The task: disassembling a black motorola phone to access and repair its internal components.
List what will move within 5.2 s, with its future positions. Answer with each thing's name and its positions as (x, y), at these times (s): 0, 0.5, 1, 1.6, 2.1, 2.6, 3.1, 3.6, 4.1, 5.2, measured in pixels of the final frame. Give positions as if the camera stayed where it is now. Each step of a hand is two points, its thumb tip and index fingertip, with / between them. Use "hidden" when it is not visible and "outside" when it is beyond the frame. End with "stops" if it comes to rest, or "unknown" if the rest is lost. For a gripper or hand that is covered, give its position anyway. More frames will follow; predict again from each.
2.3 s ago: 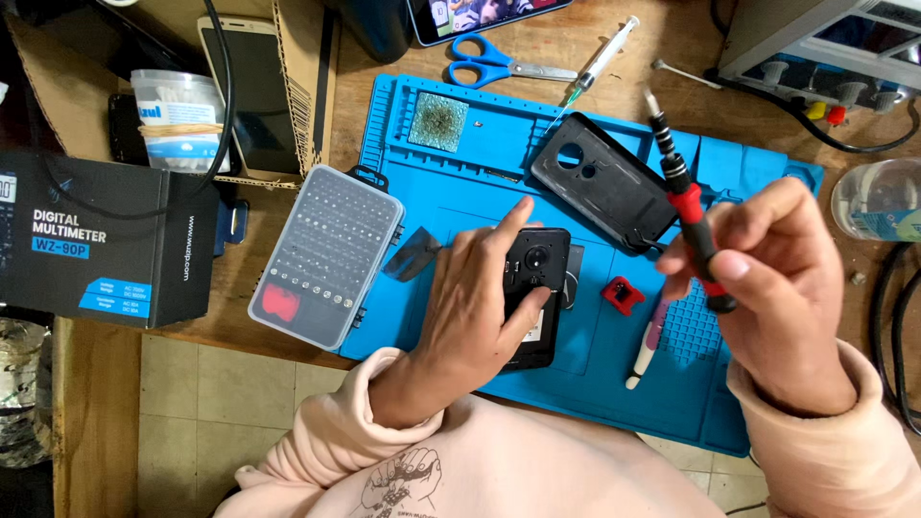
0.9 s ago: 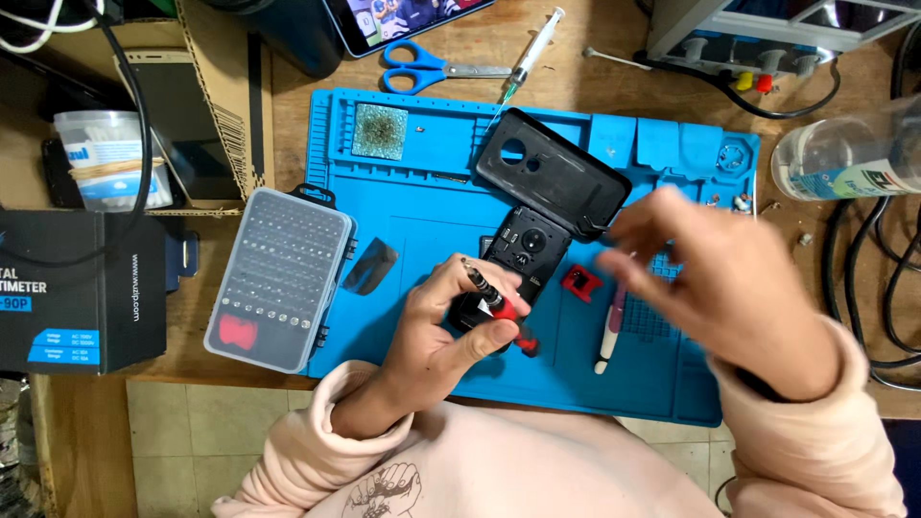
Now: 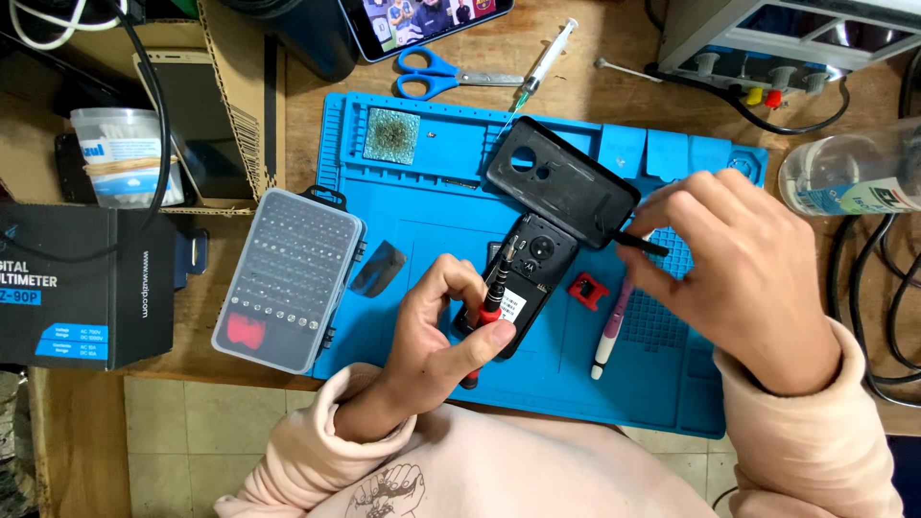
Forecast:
red and black screwdriver: (489, 312) (523, 330) (529, 331) (529, 338) (491, 307) (488, 300) (488, 300) (492, 302) (472, 297) (390, 322)
black tweezers: (640, 245) (643, 285) (632, 295) (632, 293) (627, 287) (637, 287) (635, 291) (667, 246) (633, 282) (444, 218)
small red magnetizer block: (587, 291) (587, 291) (587, 291) (587, 291) (587, 291) (587, 291) (587, 291) (587, 291) (585, 290) (431, 226)
left hand: (505, 324)/(477, 312) (515, 335)/(518, 335) (521, 342)/(525, 335) (523, 350)/(527, 341) (487, 313)/(510, 312) (481, 306)/(499, 308) (483, 308)/(500, 307) (485, 311)/(502, 308) (481, 310)/(484, 297) (399, 334)/(411, 317)
right hand: (621, 239)/(646, 229) (623, 289)/(638, 273) (614, 304)/(635, 278) (614, 301)/(637, 279) (611, 294)/(629, 283) (634, 303)/(644, 285) (631, 306)/(641, 290) (663, 261)/(663, 243) (603, 317)/(645, 276) (444, 242)/(460, 188)

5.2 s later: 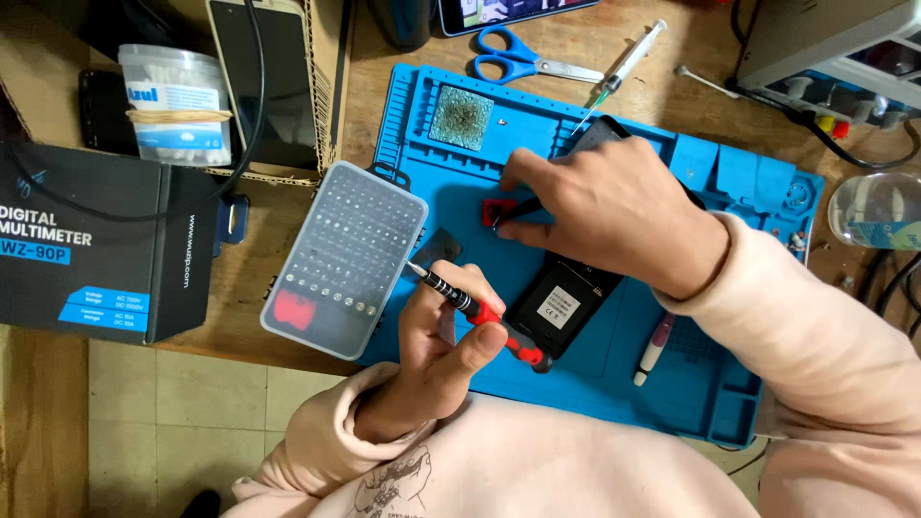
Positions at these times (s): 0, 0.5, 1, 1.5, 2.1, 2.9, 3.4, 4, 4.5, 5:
red and black screwdriver: (482, 314) (522, 319) (584, 325) (663, 195) (634, 210) (630, 217) stops
black tweezers: (524, 209) (686, 277) (755, 263) stops
black Motorola phone: (570, 288) (570, 288) (570, 288) (566, 285) (559, 293) (591, 335) (574, 335) (577, 345) (583, 349) (582, 319)
black plastic motherboard cover: (597, 251) (597, 251) (597, 251) (602, 263) (597, 286) (606, 313) (579, 284) (577, 290) stops
left hand: (495, 328)/(492, 309) (536, 335)/(531, 310) (614, 346)/(605, 319) (569, 329)/(593, 252) (572, 323)/(589, 253) (570, 362)/(613, 277) (558, 289)/(613, 309) (568, 295)/(591, 267) (579, 313)/(573, 256) (605, 340)/(568, 248)
right hand: (506, 232)/(529, 178) (677, 293)/(693, 278) (615, 354)/(609, 320) (699, 218)/(708, 232) (665, 243)/(686, 220) (654, 315)/(629, 299) (598, 314)/(594, 252) (594, 318)/(606, 264) (605, 322)/(597, 275) (611, 342)/(607, 274)

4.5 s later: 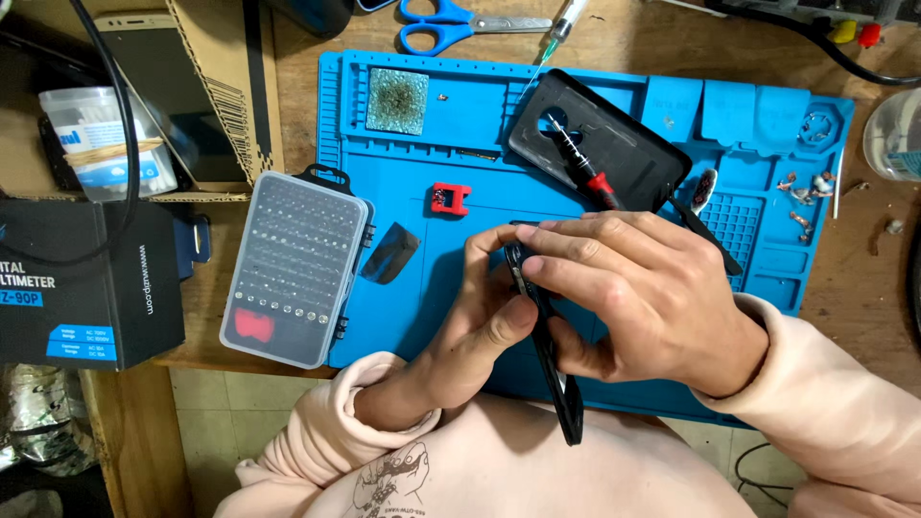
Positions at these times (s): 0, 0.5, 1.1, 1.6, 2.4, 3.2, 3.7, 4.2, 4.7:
black Motorola phone: (545, 341) (536, 312) (520, 299) (528, 304) (537, 309) (545, 308) (565, 314) (566, 328) (560, 348)
black plastic motherboard cover: (525, 278) (520, 284) (518, 293) (525, 300) hidden hidden hidden hidden hidden
left hand: (523, 308)/(531, 239) (540, 341)/(511, 235) (523, 333)/(511, 235) (541, 344)/(527, 244) (576, 358)/(530, 245) (587, 361)/(548, 254) (602, 364)/(582, 269) (581, 365)/(569, 262) (563, 358)/(538, 277)
right hand: (542, 319)/(530, 268) (548, 342)/(537, 266) (534, 348)/(527, 273) (545, 345)/(537, 283) (572, 338)/(545, 283) (576, 352)/(567, 295) (602, 361)/(583, 322) (596, 354)/(581, 310) (605, 395)/(589, 327)

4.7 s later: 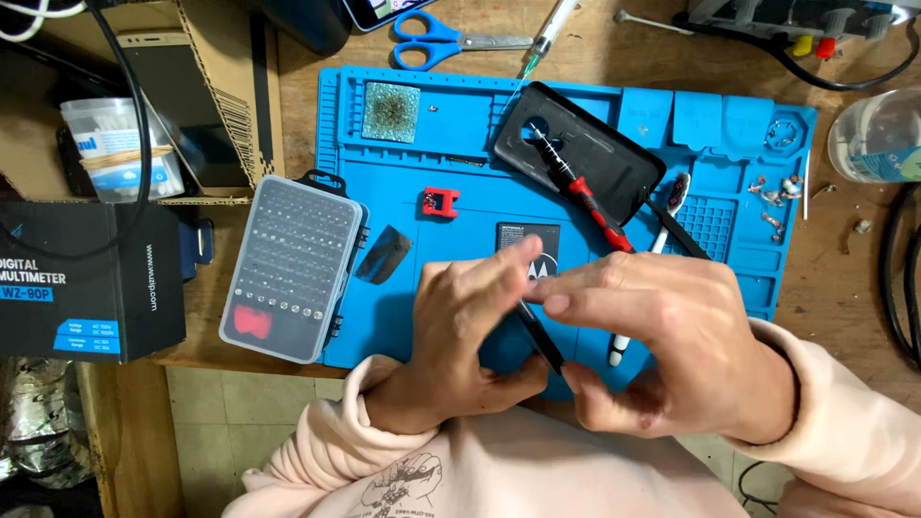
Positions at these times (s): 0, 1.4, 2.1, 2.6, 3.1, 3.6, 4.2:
black Motorola phone: (537, 331) (534, 325) (473, 308) (503, 322) stops
black plastic motherboard cover: hidden hidden (467, 254) (506, 275) (503, 275) (496, 268) (492, 272)
left hand: (545, 347)/(514, 263) (522, 313)/(501, 287) (441, 283)/(495, 201) (466, 268)/(545, 236) (479, 277)/(518, 231) (486, 277)/(510, 232) (469, 272)/(500, 229)
right hand: (575, 370)/(559, 306) (576, 329)/(548, 299) (510, 315)/(524, 253) (516, 316)/(512, 254) (503, 306)/(501, 247) (499, 311)/(494, 264) (500, 297)/(490, 249)

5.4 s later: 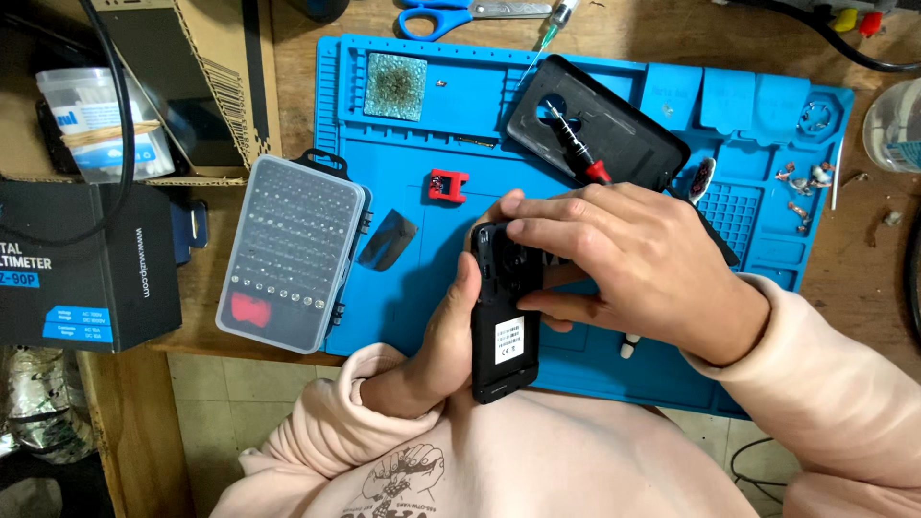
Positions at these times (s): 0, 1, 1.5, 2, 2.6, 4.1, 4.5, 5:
black plastic motherboard cover: (507, 260) (505, 265) (508, 267) (534, 299) (534, 299) (499, 277) (505, 285) (621, 172)
left hand: (467, 258)/(516, 202) (456, 249)/(515, 187) (447, 248)/(514, 179) (514, 339)/(531, 200) (539, 355)/(539, 232) (469, 268)/(509, 216) (474, 282)/(508, 209) (436, 248)/(524, 206)
right hand: (518, 305)/(518, 227) (525, 306)/(528, 243) (558, 292)/(542, 243) (540, 340)/(536, 251) (544, 334)/(552, 301) (517, 342)/(541, 250) (520, 329)/(533, 230) (650, 210)/(609, 162)

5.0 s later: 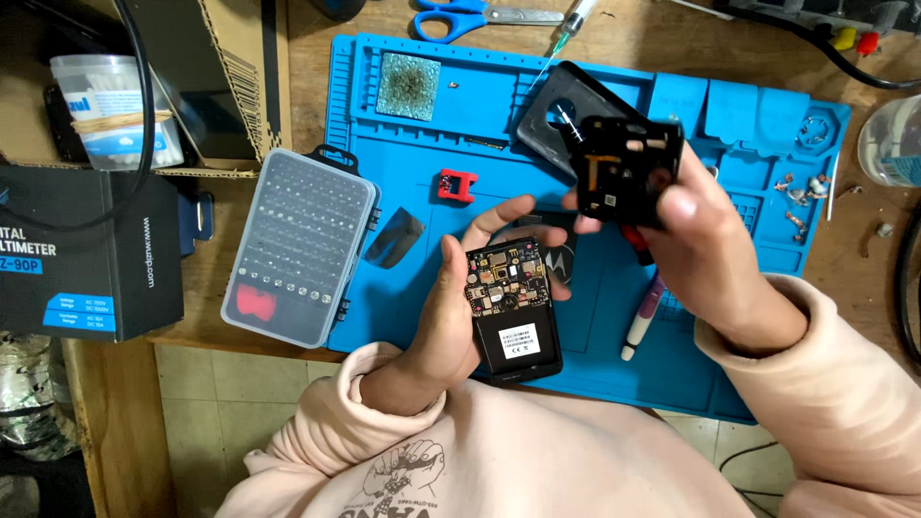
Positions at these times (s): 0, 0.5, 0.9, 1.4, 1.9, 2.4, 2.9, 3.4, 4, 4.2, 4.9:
black Motorola phone: (512, 311) (510, 314) (507, 314) (503, 327) (486, 325) (468, 313) (478, 318) (493, 324) (529, 339) (538, 334) (535, 311)
black plastic motherboard cover: (629, 173) (591, 186) (577, 191) (566, 199) (714, 111) (618, 155) (615, 112) (577, 118) stops
left hand: (446, 242)/(530, 206) (449, 236)/(531, 210) (441, 234)/(526, 209) (417, 231)/(523, 210) (396, 232)/(511, 219) (344, 243)/(456, 207) (371, 236)/(476, 210) (385, 237)/(494, 210) (455, 233)/(558, 200) (459, 239)/(572, 211) (456, 259)/(573, 204)
right hand: (657, 210)/(616, 164) (610, 195)/(592, 185) (592, 225)/(579, 199) (586, 235)/(577, 216) (754, 112)/(710, 143) (663, 132)/(702, 178) (657, 132)/(644, 172) (613, 203)/(621, 209) (553, 295)/(550, 252) (570, 277)/(578, 240) (595, 234)/(596, 217)

